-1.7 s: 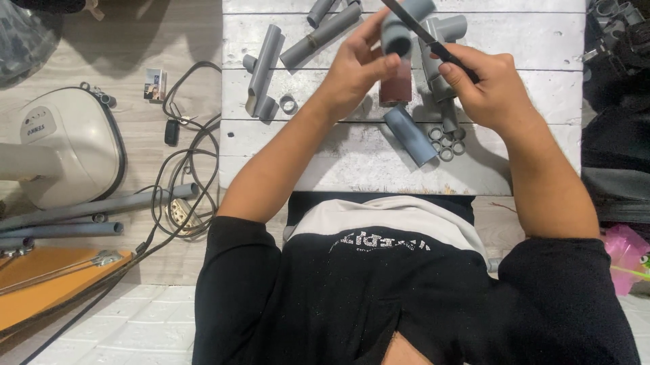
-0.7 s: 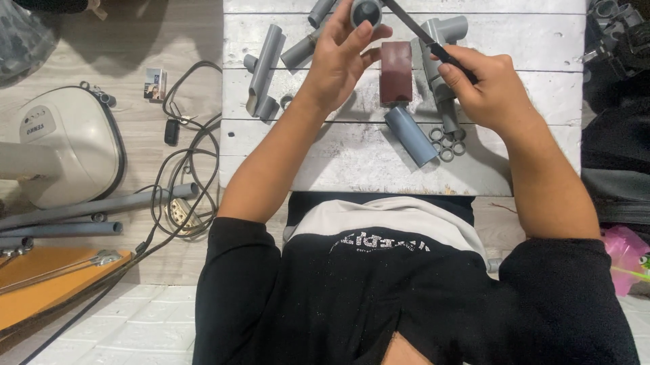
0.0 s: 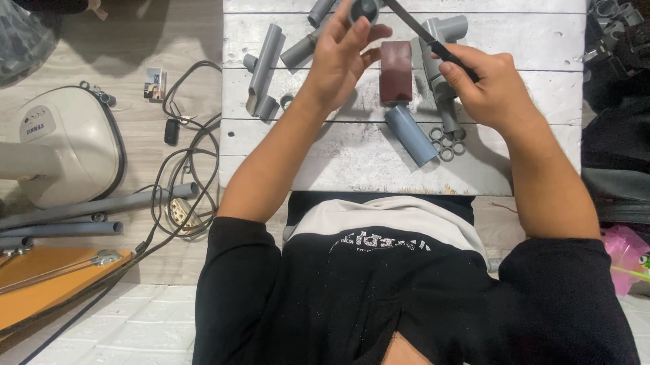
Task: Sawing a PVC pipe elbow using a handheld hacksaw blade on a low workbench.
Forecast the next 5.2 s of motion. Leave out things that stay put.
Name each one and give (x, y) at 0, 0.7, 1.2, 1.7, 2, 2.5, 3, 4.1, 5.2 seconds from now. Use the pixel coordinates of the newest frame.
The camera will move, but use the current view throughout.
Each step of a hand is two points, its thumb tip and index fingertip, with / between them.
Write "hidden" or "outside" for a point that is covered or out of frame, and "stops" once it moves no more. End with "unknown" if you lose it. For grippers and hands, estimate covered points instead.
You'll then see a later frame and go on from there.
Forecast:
gray PVC pipe elbow: (364, 9) (407, 31) (356, 7) (370, 11) (405, 29) (402, 26) (402, 21) (380, 15) (396, 20)
left hand: (364, 26)/outside (404, 72)/(400, 18) (361, 22)/outside (375, 36)/outside (408, 75)/(397, 11) (410, 75)/(393, 7) (407, 68)/(391, 4) (386, 41)/outside (398, 59)/(383, 6)
right hand: (443, 68)/(435, 54) (441, 69)/(433, 55) (441, 68)/(434, 56) (445, 63)/(436, 69) (446, 62)/(445, 80) (441, 67)/(445, 80) (443, 66)/(446, 78) (442, 62)/(447, 71) (441, 65)/(441, 70)

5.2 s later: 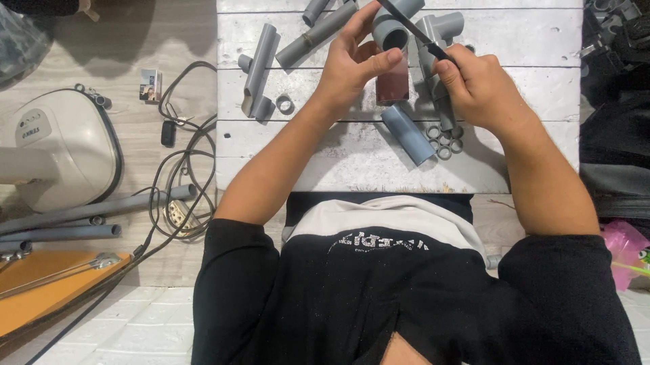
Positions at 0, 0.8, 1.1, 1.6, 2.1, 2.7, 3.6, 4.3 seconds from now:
gray PVC pipe elbow: (393, 20) (389, 23) (384, 27) (384, 29) (398, 38) (382, 23) (380, 25) (385, 28)
hacksaw blade with black handle: (424, 40) (417, 41) (411, 43) (413, 40) (422, 40) (424, 41) (419, 42) (416, 43)
left hand: (395, 59)/(380, 6) (396, 62)/(382, 13) (393, 67)/(376, 21) (399, 71)/(379, 19) (408, 90)/(397, 23) (393, 71)/outside (393, 70)/outside (396, 73)/outside

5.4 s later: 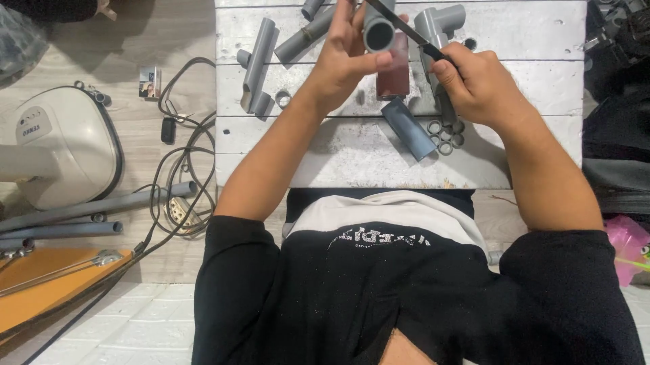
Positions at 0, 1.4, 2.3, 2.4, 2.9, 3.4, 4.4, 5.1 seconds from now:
gray PVC pipe elbow: (379, 21) (384, 25) (383, 27) (383, 28) (393, 37) (386, 32) (402, 40) (401, 40)
left hand: (392, 65)/outside (397, 73)/outside (398, 74)/outside (399, 76)/(386, 1) (398, 92)/(402, 7) (389, 86)/outside (404, 96)/(405, 2) (404, 97)/outside

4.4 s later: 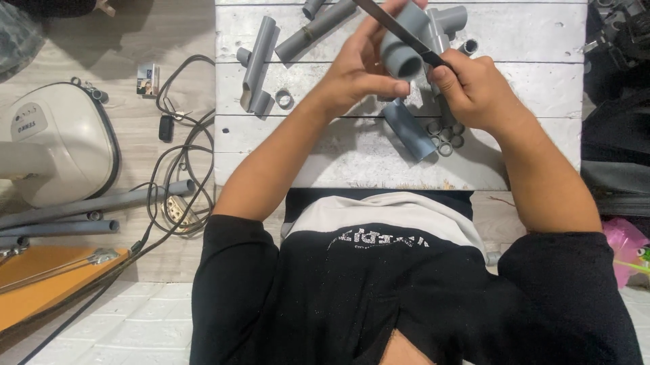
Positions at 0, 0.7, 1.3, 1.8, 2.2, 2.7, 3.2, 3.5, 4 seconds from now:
gray PVC pipe elbow: (402, 42) (402, 41) (402, 40) (373, 20) (398, 37) (364, 19) (397, 38) (388, 30) (385, 27)
left hand: (405, 97)/(406, 3) (404, 98)/(404, 0) (404, 94)/(404, 3) (376, 59)/outside (404, 91)/outside (368, 57)/outside (401, 89)/(395, 3) (394, 79)/outside (392, 76)/outside

